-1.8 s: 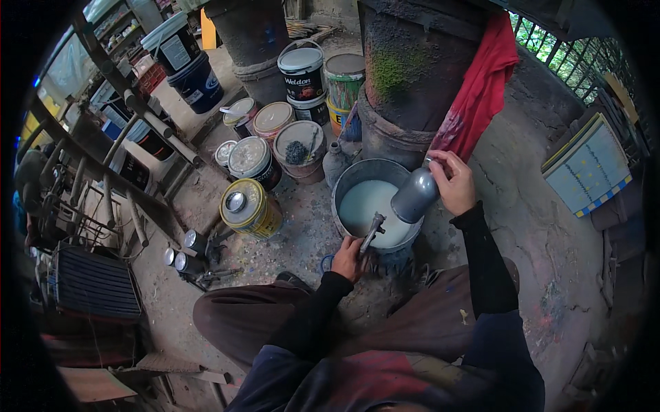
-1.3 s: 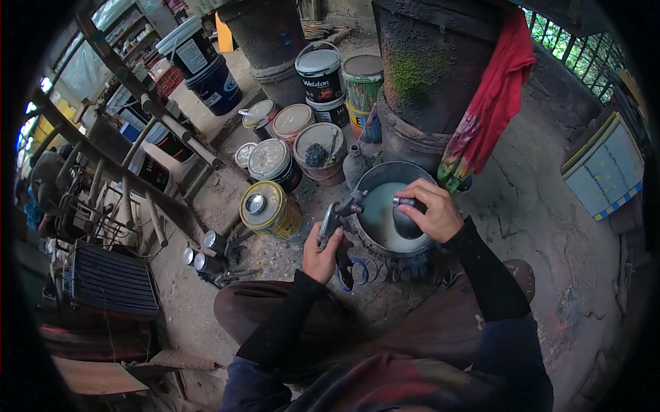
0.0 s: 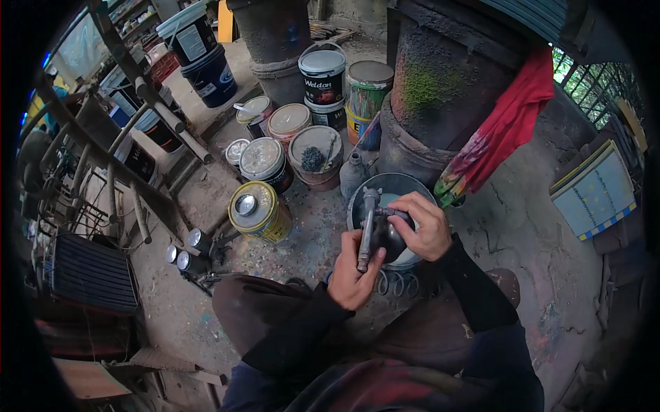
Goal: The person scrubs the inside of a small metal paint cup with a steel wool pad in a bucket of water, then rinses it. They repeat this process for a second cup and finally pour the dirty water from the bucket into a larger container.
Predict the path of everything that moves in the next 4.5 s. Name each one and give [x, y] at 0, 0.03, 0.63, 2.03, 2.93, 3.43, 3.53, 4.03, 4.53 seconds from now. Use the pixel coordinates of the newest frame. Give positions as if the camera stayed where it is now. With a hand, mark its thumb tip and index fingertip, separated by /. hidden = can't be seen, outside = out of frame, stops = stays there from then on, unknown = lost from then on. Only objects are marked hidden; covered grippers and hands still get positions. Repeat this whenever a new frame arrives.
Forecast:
spray gun with coiled hose: [367, 229] [366, 229] [364, 231] [371, 237] [373, 233] [373, 231] [370, 228] [352, 217] [356, 222]
left hand: [378, 251]/[368, 238] [379, 251]/[368, 238] [380, 252]/[365, 238] [384, 253]/[370, 244] [384, 250]/[375, 244] [382, 246]/[373, 242] [380, 245]/[372, 240] [354, 231]/[360, 231] [388, 255]/[367, 220]
right hand: [394, 220]/[395, 207] [393, 220]/[394, 206] [386, 228]/[389, 211] [392, 224]/[395, 211] [392, 224]/[398, 213] [392, 229]/[395, 215] [390, 226]/[393, 213] [387, 236]/[387, 200] [416, 192]/[382, 200]

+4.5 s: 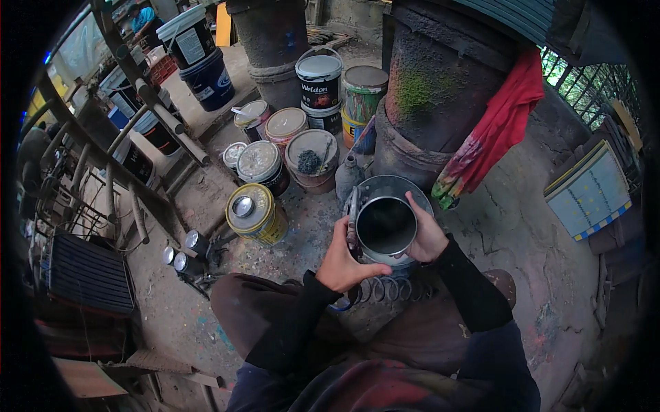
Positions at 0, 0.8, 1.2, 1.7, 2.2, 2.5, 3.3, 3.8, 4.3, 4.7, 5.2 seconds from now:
metal paint cup: [387, 226] [370, 200] [370, 193] [372, 194] [394, 199] [397, 223] [404, 202] [464, 195] [450, 193] [418, 195] [414, 196]
spray gun with coiled hose: [353, 220] [342, 240] [348, 228] [348, 227] [375, 222] [380, 235] [400, 242] [435, 230] [420, 228] [399, 233] [395, 235]
left hand: [384, 253]/[363, 219] [365, 237]/[364, 230] [357, 228]/[357, 232] [359, 227]/[348, 231] [382, 244]/[378, 236] [383, 252]/[378, 245] [378, 227]/[368, 232] [404, 224]/[401, 222] [399, 216]/[399, 213] [382, 217]/[384, 219] [379, 219]/[381, 220]
right hand: [411, 192]/[378, 200] [391, 223]/[391, 206] [392, 237]/[398, 222] [381, 237]/[387, 222] [379, 231]/[373, 228] [387, 227]/[380, 229] [392, 243]/[391, 234] [427, 234]/[441, 216] [415, 239]/[426, 218] [395, 242]/[404, 220] [395, 243]/[403, 222]

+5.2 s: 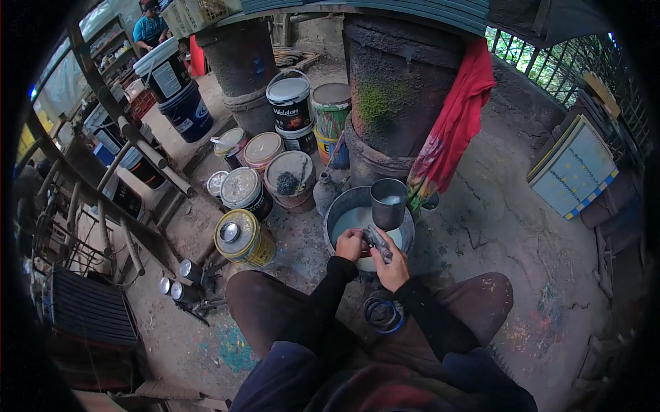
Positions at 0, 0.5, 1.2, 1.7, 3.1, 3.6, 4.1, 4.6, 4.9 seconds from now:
metal paint cup: [388, 203] [380, 204] [376, 206] [367, 208] [366, 213] [364, 218] [368, 225] [363, 230] [364, 229]
spray gun with coiled hose: [376, 243] [372, 246] [368, 248] [363, 249] [361, 254] [359, 258] [361, 257] [365, 255] [366, 253]
left hand: [360, 230]/[362, 231] [359, 230]/[363, 228] [347, 234]/[350, 235] [340, 240]/[342, 240] [339, 240]/[343, 240] [339, 242]/[343, 241] [331, 252]/[327, 250] [341, 241]/[333, 230] [345, 239]/[337, 227]
right hand: [375, 250]/[380, 230] [371, 256]/[375, 234] [366, 258]/[369, 236] [361, 262]/[360, 240] [360, 266]/[359, 244] [360, 269]/[361, 247] [363, 260]/[353, 258] [380, 248]/[359, 254] [380, 248]/[362, 253]

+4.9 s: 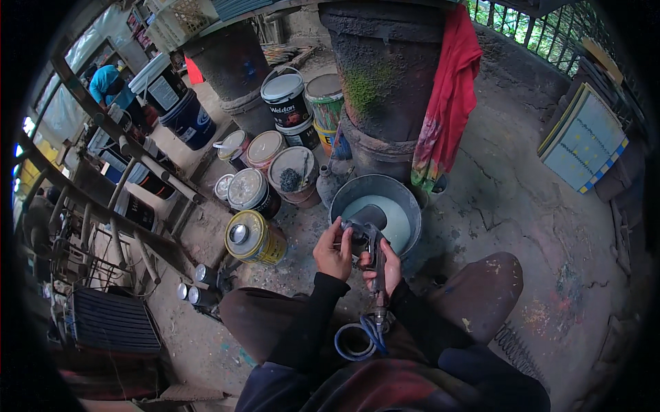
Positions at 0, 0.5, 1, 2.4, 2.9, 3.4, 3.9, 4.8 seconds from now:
metal paint cup: [367, 220] [371, 228] [370, 228] [339, 215] [330, 254] [421, 206] [405, 227] [307, 251]
spray gun with coiled hose: [371, 245] [356, 257] [355, 259] [303, 260] [290, 280] [371, 245] [353, 255] [301, 281]
left hand: [348, 233]/[339, 220] [356, 233]/[347, 221] [356, 232]/[347, 220] [296, 244]/[300, 230] [299, 250]/[307, 237] [338, 254]/[339, 245] [362, 270]/[366, 262] [256, 256]/[247, 246]
right hand: [385, 239]/[367, 245] [391, 241]/[375, 255] [390, 242]/[374, 253] [323, 272]/[323, 248] [316, 289]/[316, 277] [382, 250]/[396, 225] [365, 263]/[380, 240] [320, 284]/[315, 268]

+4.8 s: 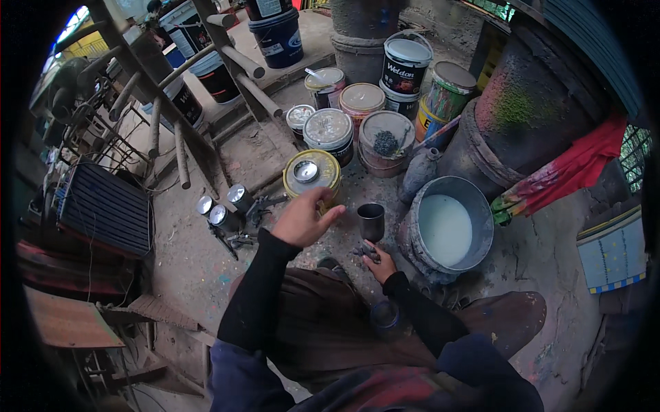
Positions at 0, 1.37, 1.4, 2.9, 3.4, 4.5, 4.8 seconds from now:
metal paint cup: [371, 221] [393, 229] stops
spray gun with coiled hose: [368, 252] [388, 262] [388, 262] hidden hidden hidden hidden
small round metal lid: [305, 171] [342, 145] [362, 148] [442, 221] [447, 228] stops
steel wool pad: [385, 143] [437, 131] [453, 145] [462, 214] [463, 221] [466, 221] [459, 226]
left hand: [342, 209]/[330, 192] [353, 157]/[343, 132] [371, 163]/[362, 136] [443, 197]/[449, 211] [444, 207]/[453, 212] stops
right hand: [366, 258]/[367, 240] [444, 138]/[439, 121] [459, 149]/[453, 132] [453, 218]/[462, 213] [451, 222]/[461, 220] [455, 223]/[465, 220] [450, 229]/[460, 223]

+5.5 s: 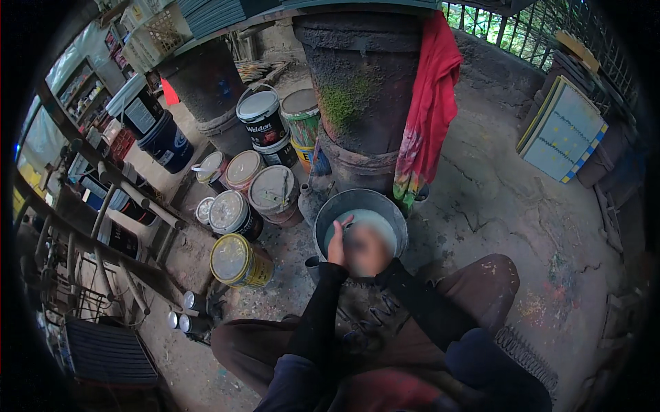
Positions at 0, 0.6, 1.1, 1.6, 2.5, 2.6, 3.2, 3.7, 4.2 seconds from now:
small round metal lid: [348, 221] [354, 240] [357, 239] [359, 238] [349, 231] [353, 235] [349, 237] [348, 242] [334, 234]
left hand: [339, 222]/[357, 218] [343, 223]/[357, 217] [339, 220]/[354, 216] [348, 222]/[361, 217] [344, 221]/[358, 221] [342, 223]/[359, 226] [344, 225]/[354, 216] [342, 223]/[357, 222] [315, 221]/[332, 215]
right hand: [357, 242]/[363, 233] [358, 239]/[366, 231] [353, 240]/[359, 230] [361, 236]/[369, 229] [357, 236]/[365, 230] [356, 236]/[365, 230] [357, 241]/[362, 231] [353, 241]/[359, 234] [365, 230]/[371, 225]

